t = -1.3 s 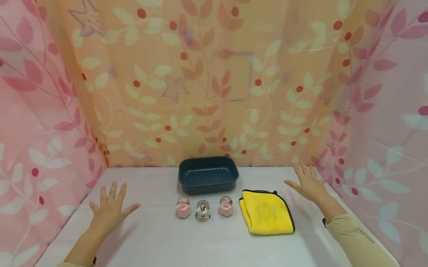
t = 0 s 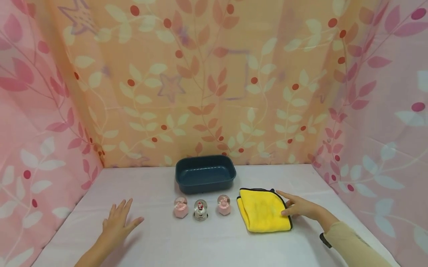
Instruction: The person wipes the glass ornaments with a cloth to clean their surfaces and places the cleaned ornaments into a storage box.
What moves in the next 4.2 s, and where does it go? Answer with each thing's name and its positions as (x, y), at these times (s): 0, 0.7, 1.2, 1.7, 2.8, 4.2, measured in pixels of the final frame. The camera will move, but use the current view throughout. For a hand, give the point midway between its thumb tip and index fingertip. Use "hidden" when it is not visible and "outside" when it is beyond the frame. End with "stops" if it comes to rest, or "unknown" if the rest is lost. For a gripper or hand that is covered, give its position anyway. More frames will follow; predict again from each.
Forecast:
yellow cloth with dark edging: (264, 211) (264, 211) (262, 211) (264, 209) (268, 197) (255, 184)
glass snow globe with pink base: (181, 207) (181, 207) (181, 207) (181, 207) (180, 207) (180, 191)
left hand: (135, 211) (148, 214) (163, 217) (174, 213) (180, 210) (184, 193)
right hand: (279, 204) (275, 207) (269, 206) (271, 203) (277, 189) (267, 176)

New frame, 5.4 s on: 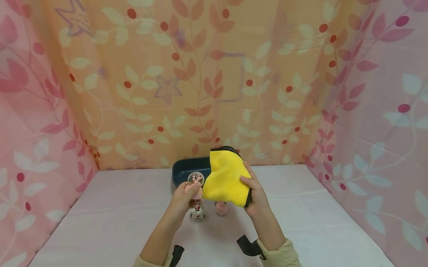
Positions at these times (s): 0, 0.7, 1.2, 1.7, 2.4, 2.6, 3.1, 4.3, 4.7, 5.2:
yellow cloth with dark edging: (226, 177) (228, 169) (213, 176) (214, 182) (224, 179) (223, 176) (206, 187) (218, 182) (223, 173) (208, 180)
glass snow globe with pink base: (195, 185) (197, 183) (203, 191) (205, 194) (204, 189) (203, 188) (194, 193) (201, 190) (201, 184) (197, 187)
left hand: (198, 187) (193, 181) (201, 188) (202, 193) (199, 186) (197, 182) (192, 184) (194, 187) (192, 179) (196, 180)
right hand: (242, 170) (237, 165) (212, 178) (216, 177) (234, 173) (229, 175) (202, 192) (225, 176) (223, 175) (204, 184)

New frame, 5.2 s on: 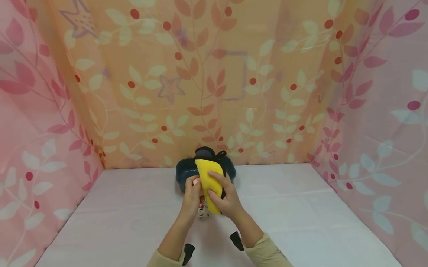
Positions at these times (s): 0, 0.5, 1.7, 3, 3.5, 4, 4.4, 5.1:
yellow cloth with dark edging: (211, 179) (215, 181) (227, 182) (211, 186) (217, 183) (220, 188) (224, 189) (225, 189)
left hand: (199, 179) (203, 182) (197, 183) (198, 177) (199, 178) (200, 182) (192, 178) (201, 192)
right hand: (207, 184) (213, 184) (234, 176) (206, 190) (219, 180) (228, 180) stops

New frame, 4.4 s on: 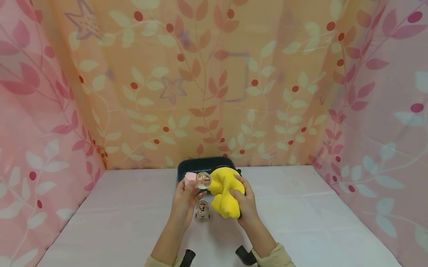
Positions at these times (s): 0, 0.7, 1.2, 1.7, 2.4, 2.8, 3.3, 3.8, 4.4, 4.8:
yellow cloth with dark edging: (225, 191) (227, 190) (218, 186) (218, 187) (225, 188) (219, 188) (218, 188) (220, 188) (230, 184) (216, 190)
glass snow globe with pink base: (198, 180) (201, 195) (203, 194) (206, 198) (205, 194) (203, 195) (205, 197) (207, 195) (207, 194) (204, 199)
left hand: (194, 179) (202, 193) (204, 187) (209, 195) (203, 193) (199, 193) (207, 194) (208, 194) (203, 194) (204, 193)
right hand: (232, 183) (233, 183) (216, 185) (215, 185) (228, 181) (218, 189) (217, 187) (222, 183) (237, 177) (213, 190)

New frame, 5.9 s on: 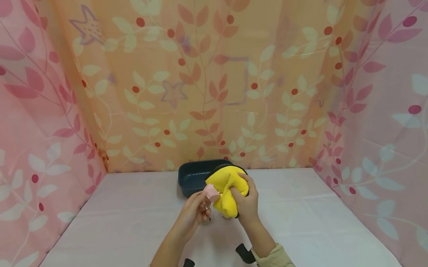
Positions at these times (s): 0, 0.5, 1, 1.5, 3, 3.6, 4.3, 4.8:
yellow cloth with dark edging: (227, 190) (222, 190) (218, 190) (223, 190) (219, 192) (220, 191) (216, 193) (221, 193)
right hand: (233, 182) (222, 190) (217, 190) (227, 185) (218, 193) (220, 190) (219, 186) (224, 185)

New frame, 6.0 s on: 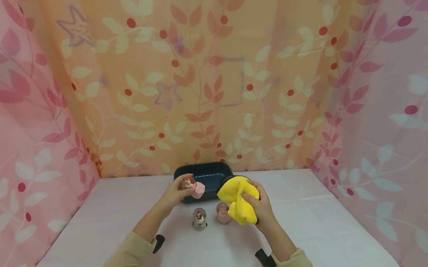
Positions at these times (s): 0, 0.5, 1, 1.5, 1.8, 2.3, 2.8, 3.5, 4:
yellow cloth with dark edging: (239, 198) (247, 203) (247, 205) (246, 206) (248, 204) (252, 202) (254, 204) (253, 205) (251, 207)
left hand: (192, 183) (189, 182) (188, 183) (185, 179) (179, 178) (178, 190) (182, 211) (192, 222) (197, 221)
right hand: (244, 189) (252, 193) (251, 195) (251, 196) (253, 194) (258, 192) (260, 194) (260, 195) (257, 196)

